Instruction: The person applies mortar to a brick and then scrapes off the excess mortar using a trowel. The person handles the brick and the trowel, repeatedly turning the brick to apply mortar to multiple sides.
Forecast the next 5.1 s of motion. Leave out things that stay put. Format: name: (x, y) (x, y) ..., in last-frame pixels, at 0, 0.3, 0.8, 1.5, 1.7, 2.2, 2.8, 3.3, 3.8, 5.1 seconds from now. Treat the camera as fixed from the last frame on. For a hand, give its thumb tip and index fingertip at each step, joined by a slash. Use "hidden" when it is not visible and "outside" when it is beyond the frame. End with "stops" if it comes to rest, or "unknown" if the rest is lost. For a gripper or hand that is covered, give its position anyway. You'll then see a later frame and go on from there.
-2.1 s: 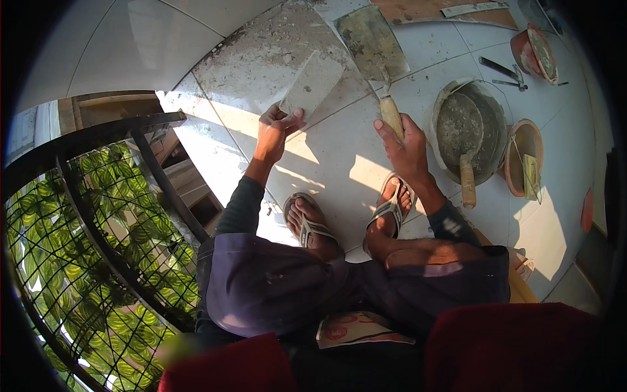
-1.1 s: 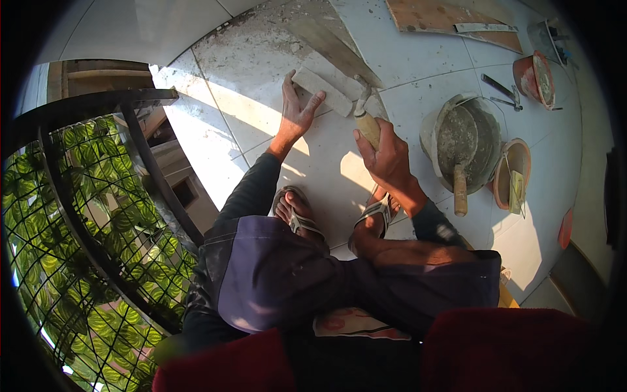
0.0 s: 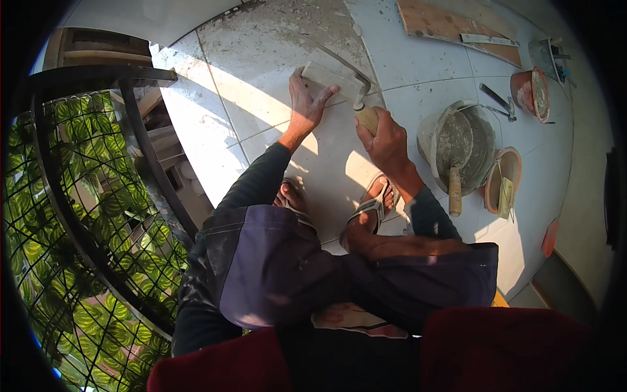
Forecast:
pale grey brick piece: (331, 78) (333, 79) (329, 76) (331, 78) (331, 78) (333, 83) (335, 83) (336, 87) (337, 90) outside
square-bladed trowel with wooden handle: (354, 73) (359, 59) (343, 58) (348, 52) (339, 70) (386, 62) (386, 61) (362, 83) (389, 61) hidden
right hand: (356, 121)/(370, 110) (355, 116)/(371, 107) (358, 115)/(375, 110) (360, 108)/(375, 105) (359, 113)/(375, 110) (381, 127)/(396, 125) (376, 125)/(391, 123) (378, 127)/(390, 127) (378, 117)/(390, 121) (531, 71)/(521, 81)

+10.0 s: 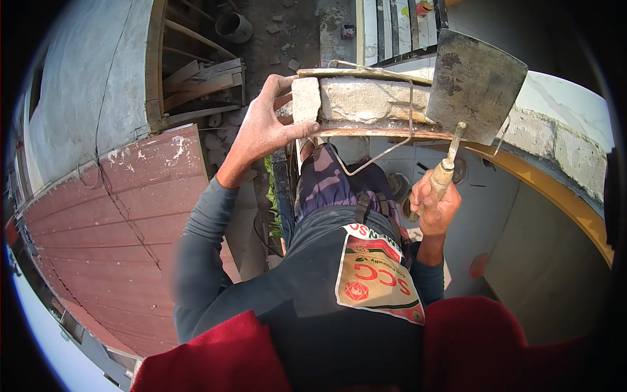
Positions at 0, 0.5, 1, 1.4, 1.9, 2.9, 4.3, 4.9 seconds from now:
pale grey brick piece: (306, 100) (306, 100) (310, 94) (318, 96) (330, 93) (321, 101) (307, 102) (308, 97)
square-bladed trowel with wooden handle: (468, 111) (462, 108) (406, 83) (358, 79) (389, 78) (448, 75) (533, 163) (444, 92)
left hand: (322, 130)/(300, 85) (312, 110)/(299, 86) (313, 104)/(302, 81) (306, 85)/(313, 77) (304, 85)/(316, 76) (306, 102)/(307, 88) (302, 105)/(298, 88) (302, 99)/(300, 81)
right hand: (425, 182)/(424, 186) (420, 183)/(419, 185) (394, 171)/(397, 171) (374, 156)/(384, 156) (383, 162)/(391, 171) (340, 111)/(355, 83) (482, 178)/(489, 158) (443, 162)/(432, 139)

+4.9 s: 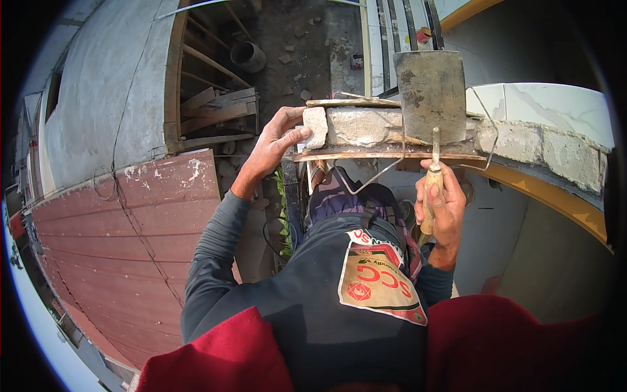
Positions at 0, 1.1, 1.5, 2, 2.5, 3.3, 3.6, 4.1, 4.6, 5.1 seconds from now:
pale grey brick piece: (315, 127) (315, 128) (314, 127) (324, 127) (330, 123) (322, 123) (324, 124) (323, 126) (321, 126) (313, 126)
square-bladed trowel with wooden handle: (434, 118) (548, 163) (462, 119) (367, 72) (350, 50) (356, 47) (346, 50) (338, 55) (353, 56) (459, 86)
left hand: (309, 129)/(308, 112) (310, 130)/(309, 113) (302, 119)/(309, 111) (315, 113)/(321, 109) (322, 114)/(326, 107) (319, 117)/(322, 107) (318, 118)/(320, 109) (319, 121)/(322, 112) (326, 132)/(324, 115) (305, 138)/(301, 123)
right hand: (434, 182)/(425, 162) (511, 194)/(517, 190) (431, 183)/(444, 170) (360, 145)/(374, 129) (342, 114)/(360, 105) (346, 113)/(360, 105) (339, 116)/(356, 104) (334, 121)/(351, 106) (343, 122)/(361, 114) (407, 152)/(423, 151)

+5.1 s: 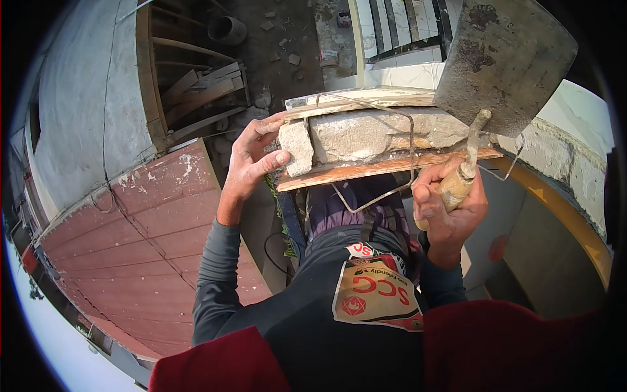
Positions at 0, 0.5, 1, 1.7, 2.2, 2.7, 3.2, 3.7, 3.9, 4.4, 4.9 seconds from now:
pale grey brick piece: (296, 148) (298, 147) (309, 149) (305, 151) (305, 152) (305, 147) stops
square-bladed trowel with wooden handle: (493, 97) (503, 95) (496, 86) (486, 80) (482, 80) (475, 68) (468, 63) (453, 53) (448, 54) stops
left hand: (289, 156)/(284, 130) (301, 162)/(289, 123) (314, 170)/(290, 120) (313, 185)/(294, 129) (313, 190)/(293, 133) (288, 119)/(296, 121) (294, 109)/(301, 111) (299, 131)/(297, 117) (302, 136)/(295, 115) (305, 139)/(292, 107) (308, 147)/(296, 115)
right hand: (417, 186)/(437, 176) (453, 155)/(465, 149) (450, 149)/(465, 144) (446, 140)/(460, 140) (438, 141)/(455, 139) (439, 128)/(452, 129) (436, 117)/(449, 122) (426, 109)/(438, 109) (422, 107)/(434, 108) stops

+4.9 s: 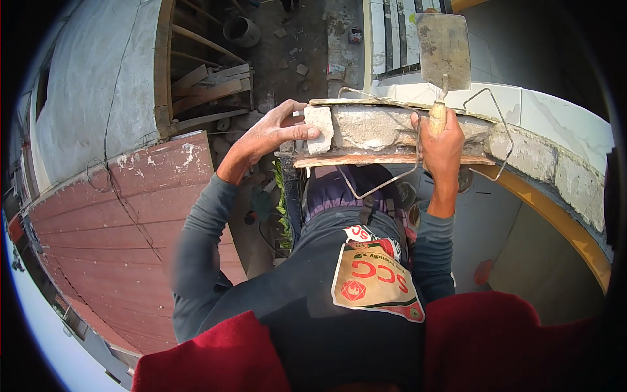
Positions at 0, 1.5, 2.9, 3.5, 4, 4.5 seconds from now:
pale grey brick piece: (318, 128) (289, 173) (372, 207) (359, 163) (356, 159) (356, 157)
square-bladed trowel with wooden handle: (445, 71) (488, 144) (410, 215) (376, 171) (364, 159) (369, 155)
left hand: (317, 134)/(307, 110) (248, 148)/(274, 105) (371, 212)/(362, 208) (354, 173)/(350, 157) stops
right hand: (418, 116)/(430, 114) (439, 196)/(450, 192) (395, 229)/(397, 231) (371, 190)/(376, 187) (360, 177)/(365, 178) (363, 173)/(368, 174)

